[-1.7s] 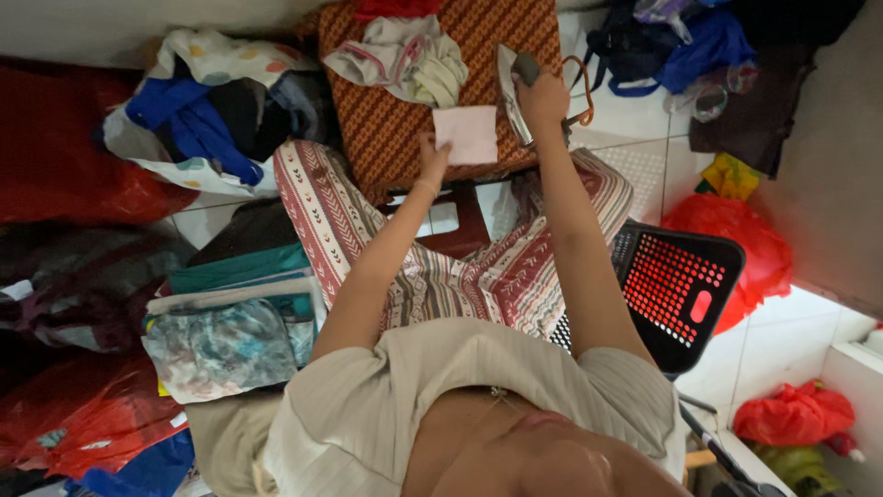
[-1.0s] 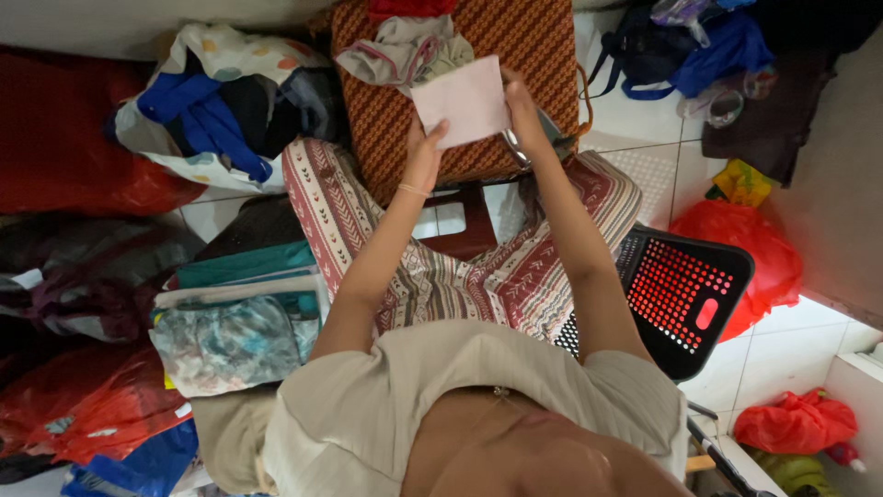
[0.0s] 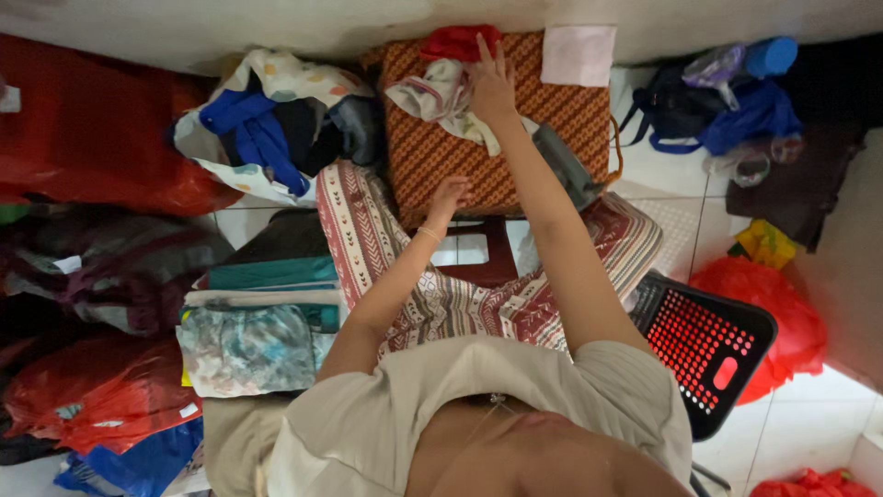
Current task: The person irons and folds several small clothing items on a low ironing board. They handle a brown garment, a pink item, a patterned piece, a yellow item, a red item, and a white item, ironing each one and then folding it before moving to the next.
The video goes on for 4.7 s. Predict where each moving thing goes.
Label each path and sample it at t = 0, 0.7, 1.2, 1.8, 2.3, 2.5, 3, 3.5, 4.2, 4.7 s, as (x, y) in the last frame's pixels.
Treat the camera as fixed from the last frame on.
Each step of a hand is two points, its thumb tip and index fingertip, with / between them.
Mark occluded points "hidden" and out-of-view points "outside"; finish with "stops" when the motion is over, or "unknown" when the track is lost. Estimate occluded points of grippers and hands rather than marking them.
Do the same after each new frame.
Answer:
patterned underwear with pink trim: (424, 95) (424, 95) (449, 105) (461, 163) (456, 149) (467, 164) (488, 182) (469, 191) stops
small red garment: (458, 41) (511, 49) (519, 50) stops
left hand: (464, 177)/(471, 175) (464, 181)/(471, 179) (458, 164)/(448, 154) (441, 137)/(450, 128) (418, 125)/(415, 112) (398, 130)/(412, 130) (473, 185)/(480, 162) (425, 159)/(443, 162) (443, 174)/(446, 175) (407, 149)/(417, 156)
right hand: (465, 70)/(459, 51) (481, 102)/(469, 102) (459, 104)/(460, 91) (472, 168)/(473, 145) (513, 156)/(491, 145) (541, 145)/(519, 141) (506, 165)/(492, 146) (504, 160)/(507, 157) (528, 186)/(523, 183) (557, 183)/(557, 196)

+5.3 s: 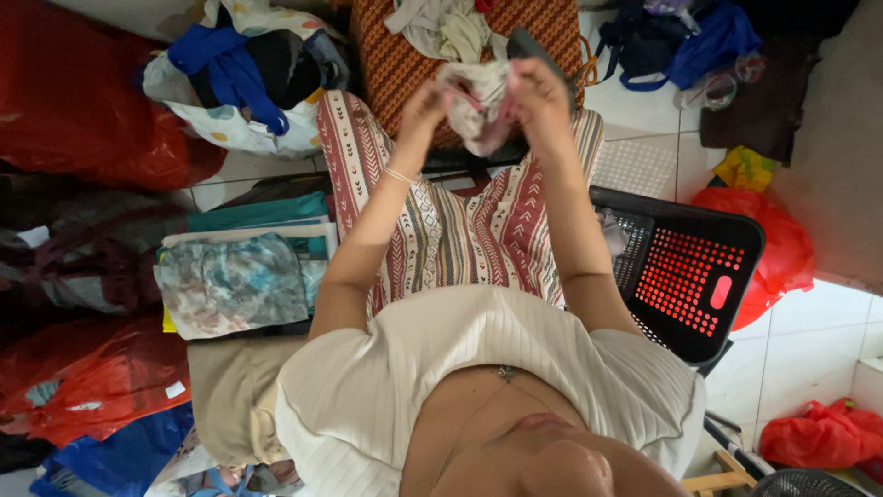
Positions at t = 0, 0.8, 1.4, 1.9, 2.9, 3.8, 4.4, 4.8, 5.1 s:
patterned underwear with pink trim: (479, 104) (496, 72) (481, 70) (451, 103) (454, 119) (444, 100) (462, 108) (496, 112) (477, 92)
left hand: (452, 93)/(453, 94) (468, 106)/(457, 77) (447, 102)/(447, 82) (463, 88)/(448, 48) (463, 124)/(449, 123) (386, 96)/(390, 73) (419, 97)/(422, 77) (487, 135)/(478, 92) (471, 118)/(473, 100)
right hand: (512, 82)/(508, 77) (503, 92)/(496, 53) (515, 81)/(523, 13) (459, 121)/(463, 77) (480, 109)/(477, 102) (513, 89)/(523, 76) (510, 80)/(504, 71) (501, 88)/(496, 72) (509, 84)/(504, 70)

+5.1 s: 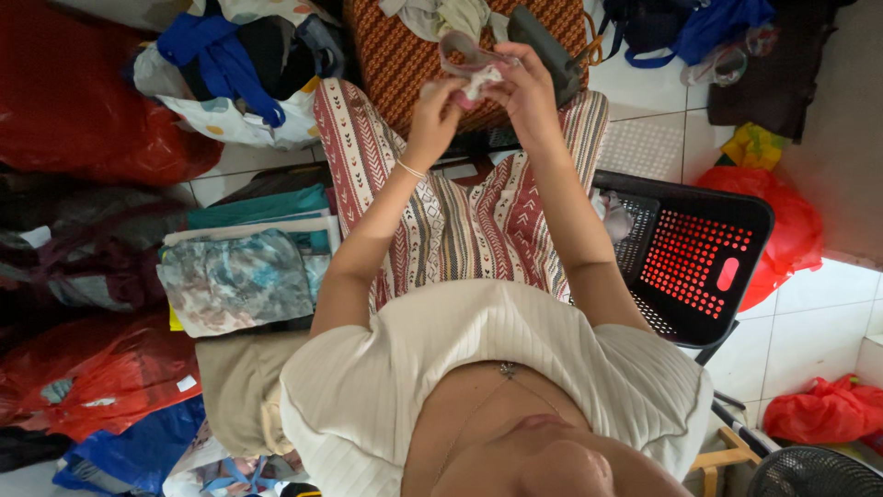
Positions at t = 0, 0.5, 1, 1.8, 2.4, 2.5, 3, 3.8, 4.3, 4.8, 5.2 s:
patterned underwear with pink trim: (472, 72) (452, 124) (454, 108) (444, 113) (441, 110) (437, 119) (437, 49) (436, 108) (434, 105) (436, 111) (438, 111)
left hand: (467, 99)/(469, 80) (451, 108)/(454, 76) (456, 106)/(461, 83) (387, 91)/(381, 74) (375, 121)/(370, 115) (372, 123)/(364, 114) (385, 83)/(373, 71) (393, 119)/(391, 105) (435, 128)/(436, 88) (428, 106)/(430, 86) (440, 102)/(440, 88)
right hand: (505, 62)/(500, 48) (451, 115)/(456, 100) (459, 113)/(463, 94) (515, 94)/(529, 83) (507, 117)/(510, 108) (509, 111)/(512, 105) (505, 67)/(503, 64) (485, 101)/(490, 96) (435, 137)/(434, 104) (466, 128)/(470, 112) (435, 127)/(436, 130)

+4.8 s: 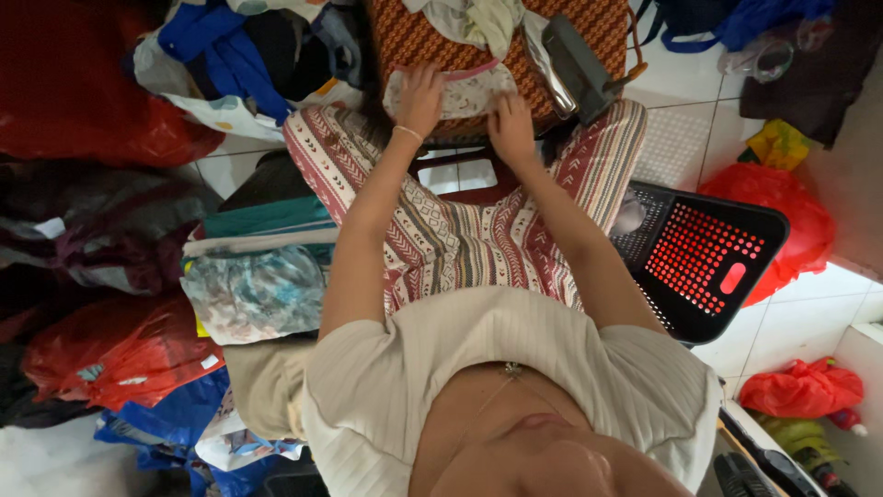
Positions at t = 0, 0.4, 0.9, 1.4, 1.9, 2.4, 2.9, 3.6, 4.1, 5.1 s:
grey and chrome clothes iron: (568, 68) (568, 68) (568, 68) (568, 68) (568, 68) (569, 56) (539, 74) (477, 84) (537, 85) (537, 75)
patterned underwear with pink trim: (454, 91) (458, 90) (469, 92) (468, 57) (462, 110) (464, 89) (458, 92) (448, 93) (448, 82) outside
left hand: (445, 87)/(448, 64) (459, 82)/(459, 67) (454, 98)/(464, 59) (444, 74)/(453, 58) (448, 106)/(445, 89) (456, 94)/(457, 62) (444, 95)/(432, 63) (453, 96)/(440, 118) (444, 69)/(434, 76) (455, 68)/(448, 54)
right hand: (485, 110)/(490, 92) (452, 109)/(452, 110) (482, 105)/(494, 74) (491, 80)/(483, 71) (471, 99)/(472, 88) (543, 36)/(575, 3) (536, 59)/(567, 60) (462, 68)/(500, 50) (513, 80)/(543, 62) outside

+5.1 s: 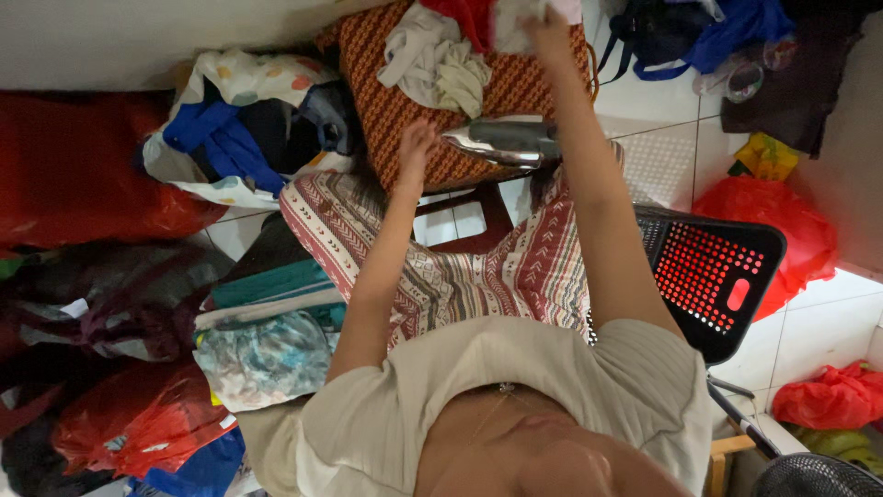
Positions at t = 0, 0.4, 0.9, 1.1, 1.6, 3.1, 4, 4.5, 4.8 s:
patterned underwear with pink trim: (516, 25) outside outside outside outside hidden hidden hidden hidden
pale yellow underwear: (462, 79) (462, 79) (462, 79) (458, 83) (438, 58) (427, 179) (427, 194) (461, 196) (449, 195)
left hand: (434, 125)/(427, 111) (419, 158)/(417, 150) (436, 156)/(435, 154) (440, 150)/(439, 148) (439, 127)/(446, 123) (425, 154)/(436, 157) (389, 124)/(386, 115) (375, 139)/(389, 143) (358, 145)/(379, 146)
right hand: outside outside (508, 29)/outside (461, 80)/(464, 73) (465, 49)/(464, 56) (446, 154)/(446, 134) (457, 199)/(449, 186) (538, 125)/(522, 126) (537, 143)/(520, 149)

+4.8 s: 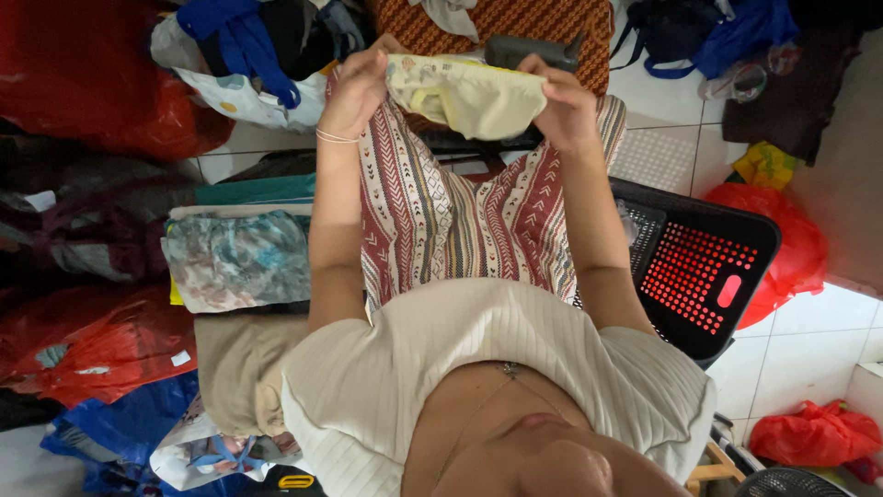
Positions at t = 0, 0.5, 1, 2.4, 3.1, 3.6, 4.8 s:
grey and chrome clothes iron: (527, 54) (527, 54) (527, 54) (538, 38) (542, 47) stops
pale yellow underwear: (465, 94) (470, 117) (497, 73) (480, 80) (460, 24) (449, 104) (451, 92)
left hand: (378, 57)/(398, 66) (421, 52)/(408, 48) (448, 98)/(441, 96) (419, 107)/(421, 103) (376, 43)/(367, 31) (405, 136)/(405, 127) (417, 78)/(417, 62)
right hand: (554, 86)/(536, 93) (494, 129)/(497, 153) (518, 74)/(541, 65) (534, 44)/(537, 38) (545, 23)/(550, 7) (507, 133)/(501, 121) (483, 87)/(485, 69)

